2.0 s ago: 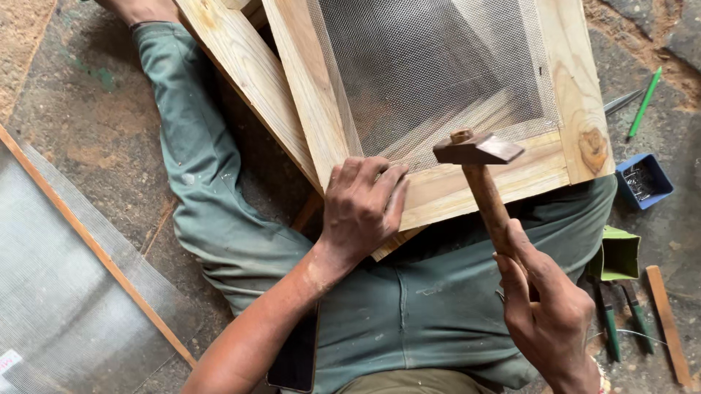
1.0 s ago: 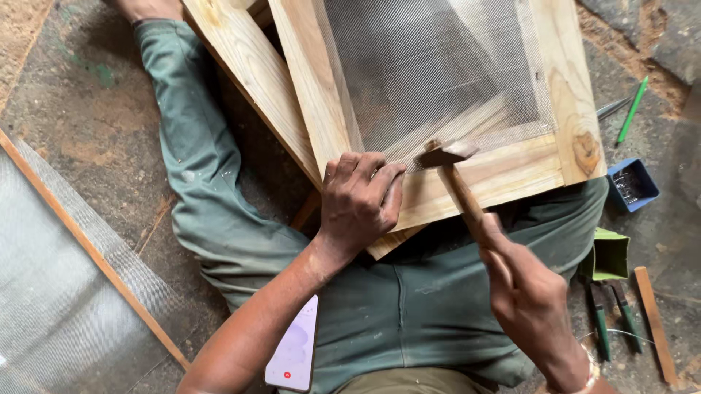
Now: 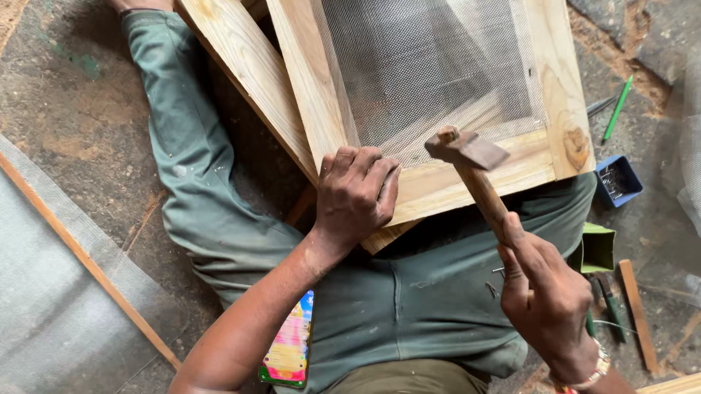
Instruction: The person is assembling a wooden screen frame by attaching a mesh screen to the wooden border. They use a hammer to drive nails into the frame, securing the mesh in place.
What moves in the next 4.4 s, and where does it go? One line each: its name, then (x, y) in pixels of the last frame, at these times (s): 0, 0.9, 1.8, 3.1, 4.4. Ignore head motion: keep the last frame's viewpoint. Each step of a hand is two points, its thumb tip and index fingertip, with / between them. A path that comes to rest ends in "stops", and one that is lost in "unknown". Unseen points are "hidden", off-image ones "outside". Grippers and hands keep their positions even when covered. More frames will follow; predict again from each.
wooden-handled hammer: (486, 197) (455, 257) (455, 257) (582, 263) (567, 179)
wooden frame with mesh screen: (422, 63) (438, 99) (445, 93) (458, 53) (450, 43)
left hand: (395, 174)/(390, 167) (392, 166)/(392, 154) (442, 204)/(451, 196) (511, 132)/(513, 128) (507, 136)/(504, 128)
right hand: (505, 240)/(514, 208) (541, 283)/(542, 268) (518, 266)/(525, 262) (553, 290)/(573, 262) (558, 227)/(573, 200)

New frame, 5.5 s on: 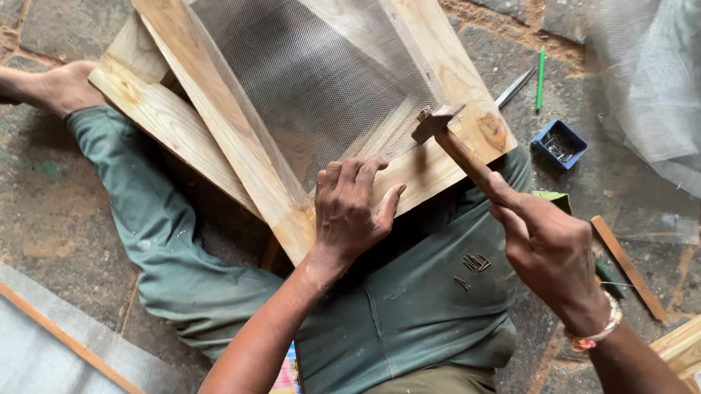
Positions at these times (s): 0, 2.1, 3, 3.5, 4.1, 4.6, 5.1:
wooden-handled hammer: (471, 164) (379, 380) stops
wooden frame with mesh screen: (314, 79) (340, 76) (330, 68) (287, 82) (302, 75) (298, 82) (309, 75)
smartphone: (287, 372) (287, 372) (287, 372) (281, 354) hidden hidden hidden
left hand: (400, 189)/(384, 165) outside (208, 193)/(172, 185) (314, 350)/(252, 353) unknown

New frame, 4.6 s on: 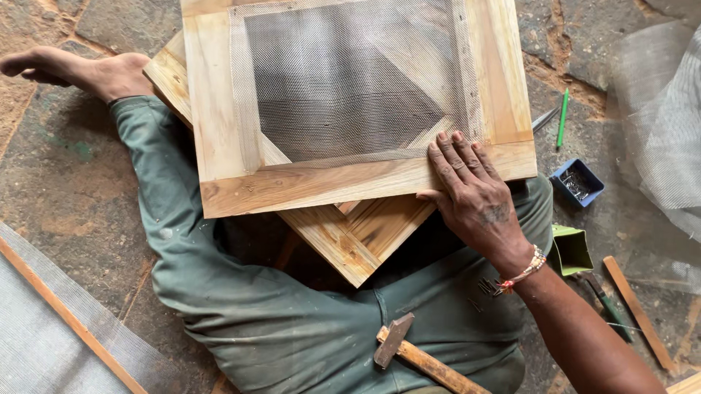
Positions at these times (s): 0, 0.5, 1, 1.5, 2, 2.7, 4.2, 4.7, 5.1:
wooden-handled hammer: (425, 362) (425, 362) (425, 362) (425, 362) (425, 362) (425, 362) (425, 362) (425, 362) (437, 330)
wooden frame with mesh screen: (353, 85) (363, 81) (360, 78) (355, 79) (354, 121) (356, 111) (365, 104) (366, 103) (370, 99)
left hand: (281, 357)/(243, 352) (357, 243)/(337, 203) (399, 186)/(412, 152) (399, 186)/(408, 148) (399, 187)/(414, 154) (401, 188)/(414, 149) (445, 149)/(436, 147) (444, 153)/(435, 153) (453, 150)/(444, 146)
right hand: (423, 193)/(434, 145) (425, 188)/(435, 147) (435, 192)/(437, 153) (446, 198)/(462, 155) (522, 293)/(523, 283) (507, 295)/(516, 292) (454, 272)/(468, 248) (437, 302)/(444, 282) (413, 366)/(421, 323)

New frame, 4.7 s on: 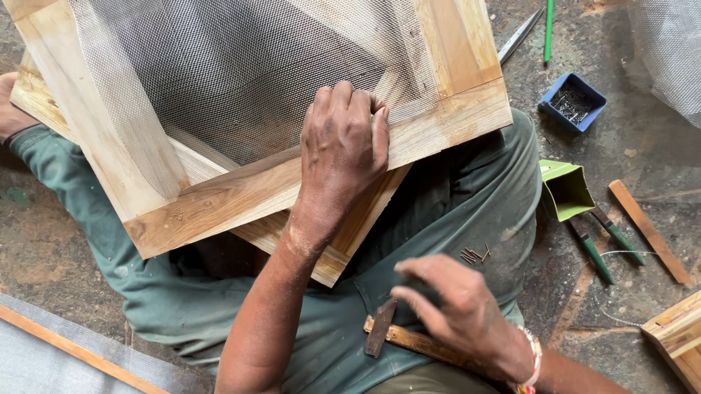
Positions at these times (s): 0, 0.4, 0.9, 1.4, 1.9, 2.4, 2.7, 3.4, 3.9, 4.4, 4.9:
wooden-handled hammer: (422, 344) (396, 331) (397, 330) (419, 295) (496, 242) (495, 193) (484, 185) (493, 177) (486, 139) (486, 140) (490, 153)
wooden frame with mesh screen: (261, 66) (260, 61) (266, 51) (262, 22) (263, 33) (261, 38) (266, 40) (266, 39) stops
left hand: (382, 110)/(372, 112) (390, 107)/(377, 104) (374, 106)/(373, 116) (389, 99)/(374, 102) (391, 105)/(372, 105) (394, 105)/(377, 104) (389, 100)/(375, 106) (399, 104)/(382, 104) (390, 104)/(378, 107) (394, 106)/(378, 103) (402, 165)/(381, 124)
right hand: (398, 294)/(403, 270) (387, 350)/(391, 306) (402, 338)/(399, 302) (421, 312)/(426, 287) (485, 260)/(492, 197) (481, 196)/(496, 144) (470, 182)/(482, 135) (481, 170)/(497, 122) (475, 125)/(456, 93) (478, 128)/(463, 94) (480, 137)/(468, 104)

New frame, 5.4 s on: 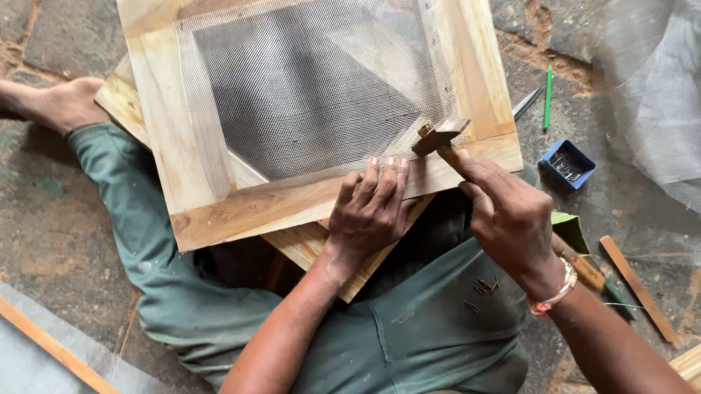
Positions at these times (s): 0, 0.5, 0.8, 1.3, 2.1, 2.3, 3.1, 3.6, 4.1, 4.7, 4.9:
wooden-handled hammer: (493, 188) (507, 182) (492, 192) (493, 201) (494, 202) (502, 207) stops
wooden frame with mesh screen: (315, 85) (317, 81) (313, 82) (316, 85) (295, 104) (299, 107) (299, 113) stops
small nail: hidden hidden hidden hidden hidden hidden hidden hidden (458, 298) (440, 276) (400, 215)
left hand: (412, 194)/(403, 161) (411, 197)/(399, 169) (405, 195)/(396, 170) (403, 197)/(393, 172) (165, 210)/(155, 211) (167, 221)/(155, 221) (283, 253)/(269, 250) (398, 270)/(391, 260) (444, 300)/(444, 286) (436, 283)/(443, 266) (398, 223)/(399, 206)
right hand: (482, 172)/(478, 145) (482, 164)/(476, 135) (491, 175)/(471, 152) (490, 189)/(466, 166) (497, 223)/(511, 197) (491, 270)/(490, 264) (467, 284)/(475, 277) (465, 284)/(474, 276) (467, 301)/(474, 295) (455, 286)/(464, 272) (483, 244)/(505, 224)

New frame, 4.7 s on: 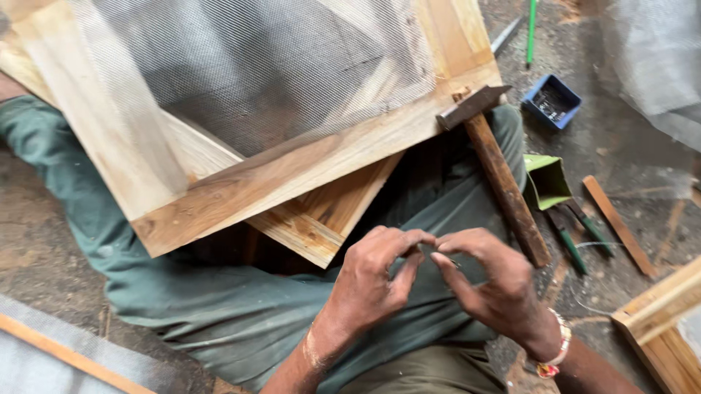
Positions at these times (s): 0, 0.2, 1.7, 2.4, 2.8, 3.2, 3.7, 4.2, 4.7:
wooden-handled hammer: (497, 173) (497, 173) (492, 158) (458, 151) (412, 147) (413, 134) (410, 137) (420, 128) (412, 133)
wooden frame with mesh screen: (263, 63) (263, 63) (279, 71) (269, 61) (267, 57) (266, 57) (268, 52) (260, 55) (255, 57)
small nail: (423, 247) (377, 186) hidden hidden hidden hidden hidden hidden hidden
left hand: (419, 255)/(426, 238) (375, 195)/(376, 176) (338, 122)/(326, 129) (339, 120)/(327, 127) (338, 121)/(326, 127) (337, 121)/(326, 127) (337, 128)/(323, 125) (330, 179)/(306, 142) (330, 177)/(305, 143)
right hand: (439, 256)/(449, 242) (470, 209)/(494, 188) (479, 190)/(509, 161) (455, 168)/(471, 130) (420, 166)/(412, 123) (418, 158)/(409, 117) (421, 161)/(409, 118) (419, 154)/(407, 117) (412, 159)/(407, 119)

